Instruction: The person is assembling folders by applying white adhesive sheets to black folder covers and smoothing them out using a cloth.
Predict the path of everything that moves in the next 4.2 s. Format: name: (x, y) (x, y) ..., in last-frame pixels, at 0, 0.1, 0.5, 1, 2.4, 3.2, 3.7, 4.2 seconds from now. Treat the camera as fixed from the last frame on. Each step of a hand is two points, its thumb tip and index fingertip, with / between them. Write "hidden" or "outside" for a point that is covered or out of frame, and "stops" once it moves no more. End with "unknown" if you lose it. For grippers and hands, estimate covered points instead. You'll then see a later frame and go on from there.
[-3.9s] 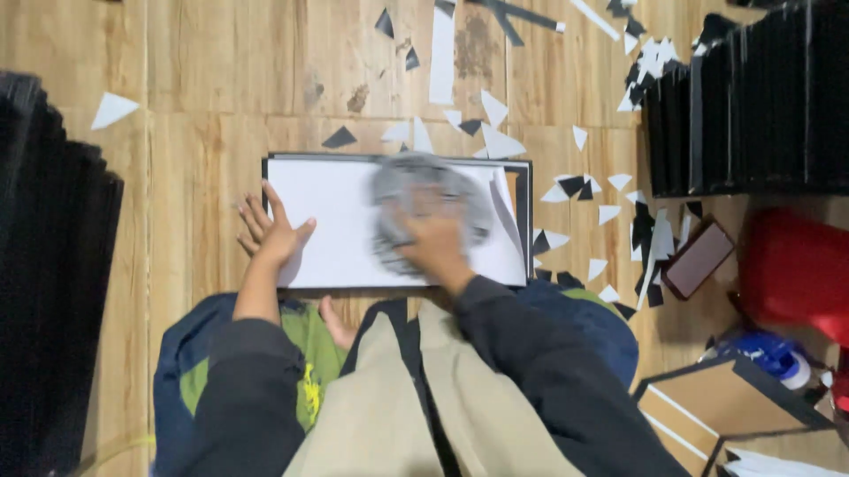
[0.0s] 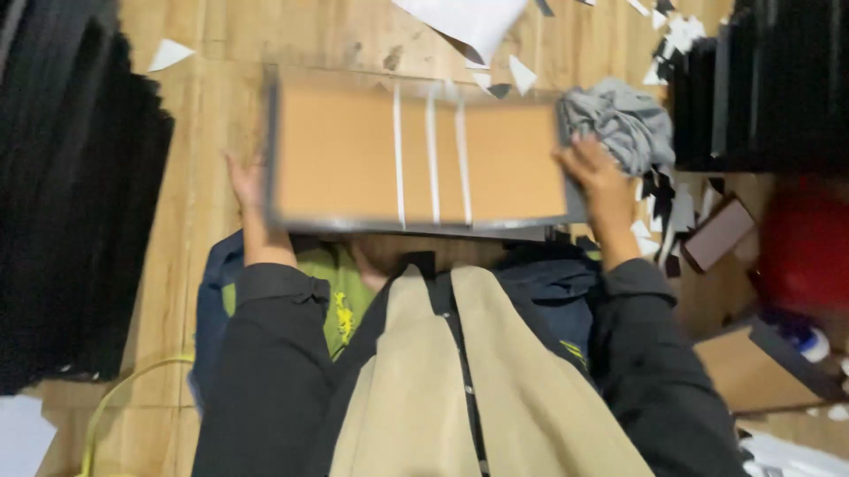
stack of white-lined black folder covers: (424, 231) (424, 231) (424, 231) (436, 228) (446, 129) hidden hidden hidden
black-edged cardboard folder cover: (424, 155) (416, 181) (416, 176) (436, 163) stops
white adhesive sheet: (462, 21) (462, 21) (462, 21) (462, 21) (462, 21) (462, 21) (462, 21) outside
left hand: (247, 143)/(273, 139) (264, 147)/(282, 144) (280, 132)/(305, 115) (333, 151)/(299, 128) (316, 152)/(283, 97) (322, 98)/(298, 118) (409, 142)/(400, 102) (411, 142)/(392, 104)
right hand: (603, 155)/(590, 130) (570, 189)/(552, 149) (519, 190)/(551, 160) (546, 162)/(562, 142) (551, 173)/(602, 109) (524, 138)/(566, 126) (503, 91)/(526, 74) (510, 23)/(512, 20)

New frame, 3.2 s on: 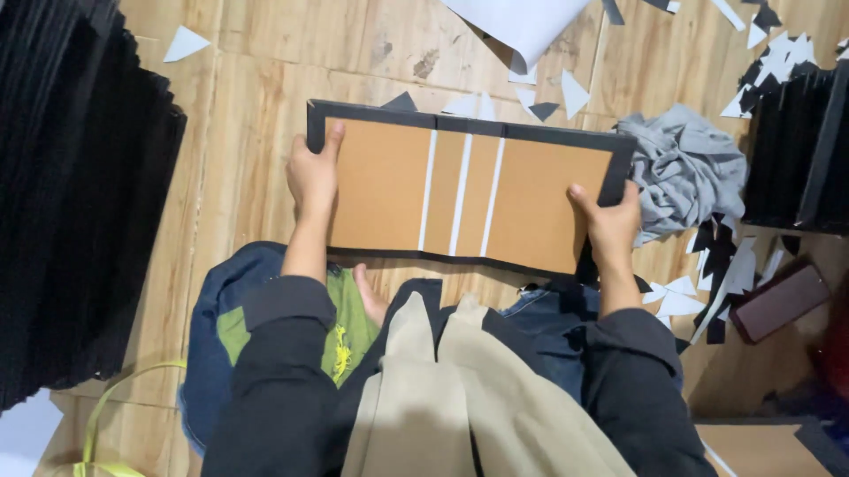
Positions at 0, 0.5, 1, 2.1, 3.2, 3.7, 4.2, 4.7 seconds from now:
white adhesive sheet: (517, 24) (517, 24) outside (583, 152) (469, 182) (464, 184) (467, 183) (470, 179)
left hand: (341, 125)/(316, 139) (432, 178)/(425, 134) (433, 178)/(417, 135) (334, 92)/(293, 94) (323, 143)/(346, 110) (338, 129)/(344, 110) (340, 133)/(348, 112) (336, 162)/(346, 108)
right hand: (561, 187)/(613, 176) (545, 126)/(574, 113) (563, 52)/(566, 51) (842, 174)/(796, 205) (604, 179)/(607, 168) (599, 182)/(603, 170) (603, 180)/(605, 169) (571, 236)/(611, 170)

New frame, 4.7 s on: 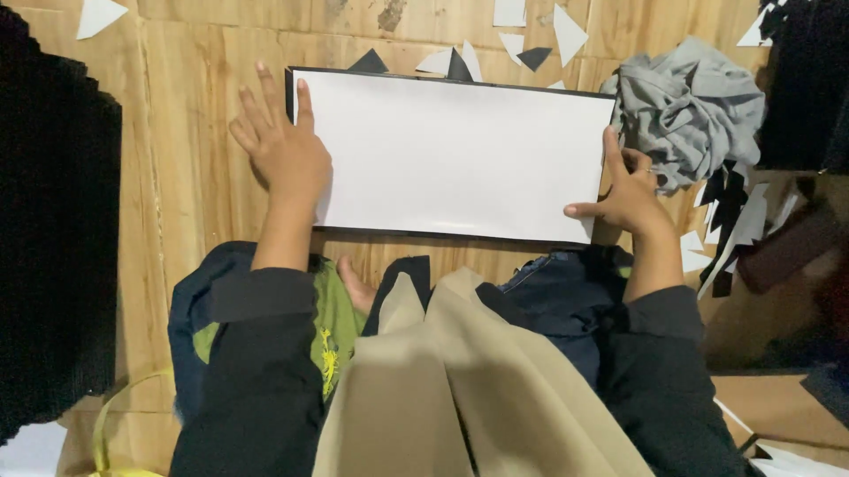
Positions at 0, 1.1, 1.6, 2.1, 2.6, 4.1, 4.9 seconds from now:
grey cloth: (690, 113) hidden (395, 177) (602, 158) (379, 142) (443, 111) (635, 179)
left hand: (299, 146)/(300, 81) (362, 140)/(345, 96) (350, 138)/(336, 96) (321, 143)/(301, 104) (313, 141)/(290, 103) (299, 137)/(280, 109) (303, 128)/(279, 97)

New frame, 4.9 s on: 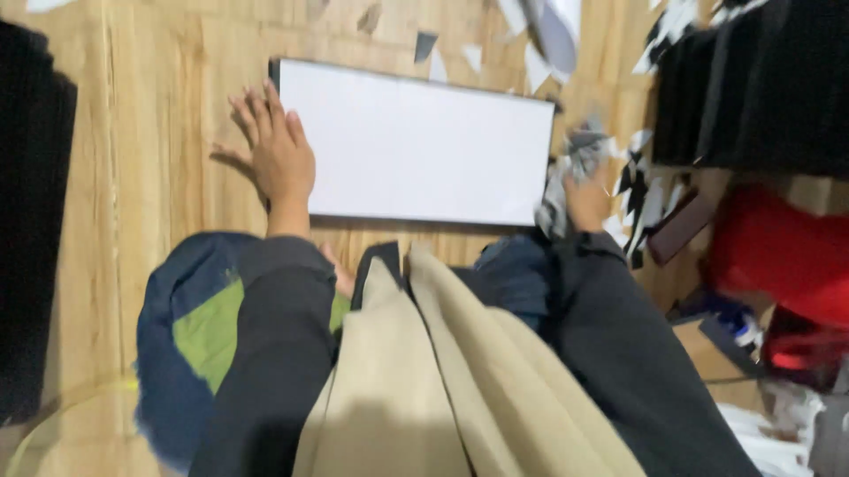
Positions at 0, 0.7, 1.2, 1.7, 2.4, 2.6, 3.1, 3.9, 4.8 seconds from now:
grey cloth: (574, 172) (614, 209) stops
black-edged cardboard folder cover: (710, 355) (716, 193) (721, 47) (428, 144) (421, 157) (424, 159) stops
white adhesive sheet: (554, 29) (554, 29) (554, 29) (554, 29) (554, 29) (554, 29) outside (627, 242) (560, 201)
left hand: (296, 114)/(271, 83) (300, 117)/(272, 84) (211, 111)/(237, 90) (286, 174)/(276, 183) (274, 185)/(261, 181) (295, 181)/(266, 177) (380, 208)/(312, 141) (507, 197)/(439, 154) (273, 78)/(215, 79)

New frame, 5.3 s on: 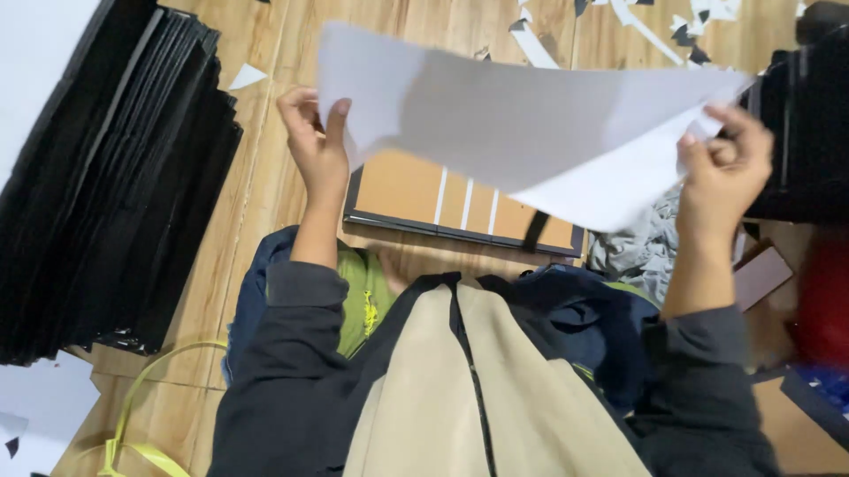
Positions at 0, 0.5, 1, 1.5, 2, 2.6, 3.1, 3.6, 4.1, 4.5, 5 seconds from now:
white adhesive sheet: (531, 130) (479, 171) (475, 161) (469, 153) (467, 153) (473, 168) (473, 172) (477, 170) (477, 175) (468, 171) (468, 171)
black offcut strip: (536, 229) (537, 259) (530, 257) (524, 258) (521, 263) (512, 273) (512, 273) (512, 273) (512, 273) (509, 273) (535, 262)
left hand: (341, 100)/(316, 98) (366, 156)/(359, 139) (359, 159)/(372, 126) (360, 148)/(369, 118) (358, 146)/(369, 117) (359, 157)/(371, 130) (359, 155)/(372, 126) (399, 149)/(373, 120) (495, 168)/(486, 134) (498, 188)/(484, 133) (495, 187)/(484, 136)
right hand: (690, 139)/(715, 108) (599, 187)/(603, 174) (592, 173)/(593, 162) (585, 170)/(586, 162) (582, 174)/(582, 163) (580, 181)/(582, 165) (582, 181)/(586, 163) (563, 177)/(587, 162) (566, 180)/(588, 164) (509, 239)/(539, 267) (537, 243)/(550, 255)

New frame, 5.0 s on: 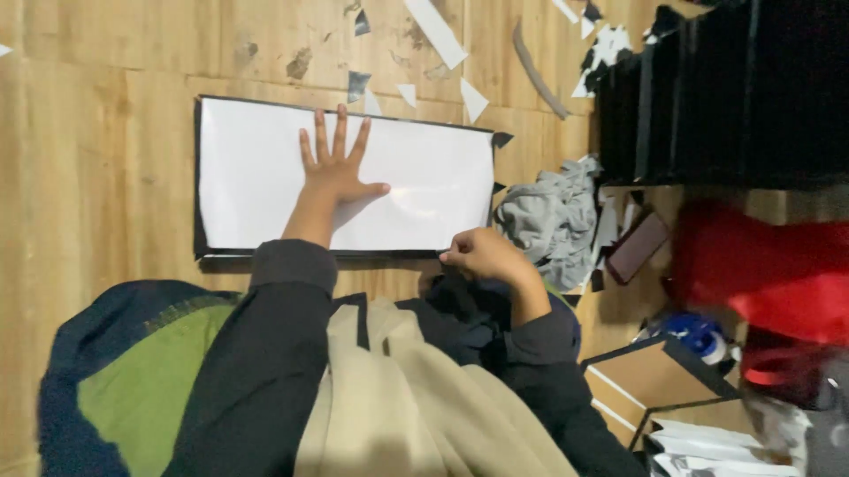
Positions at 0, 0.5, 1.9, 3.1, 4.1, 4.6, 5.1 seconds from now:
grey cloth: (550, 223) (536, 224) (368, 179) (458, 179) (391, 179) (395, 179) (397, 189)
black offcut strip: (444, 272) (612, 1) hidden hidden hidden hidden hidden
left hand: (390, 185)/(368, 120) (391, 185)/(366, 121) (384, 178)/(361, 139) (267, 174)/(221, 150) (235, 183)/(181, 165) (235, 183)/(186, 166) (237, 183)/(189, 167)
right hand: (443, 259)/(458, 268) (535, 180)/(571, 167) (367, 182)/(376, 151) (467, 183)/(484, 163) (317, 182)/(321, 138) (338, 164)/(322, 135) (330, 202)/(324, 188)

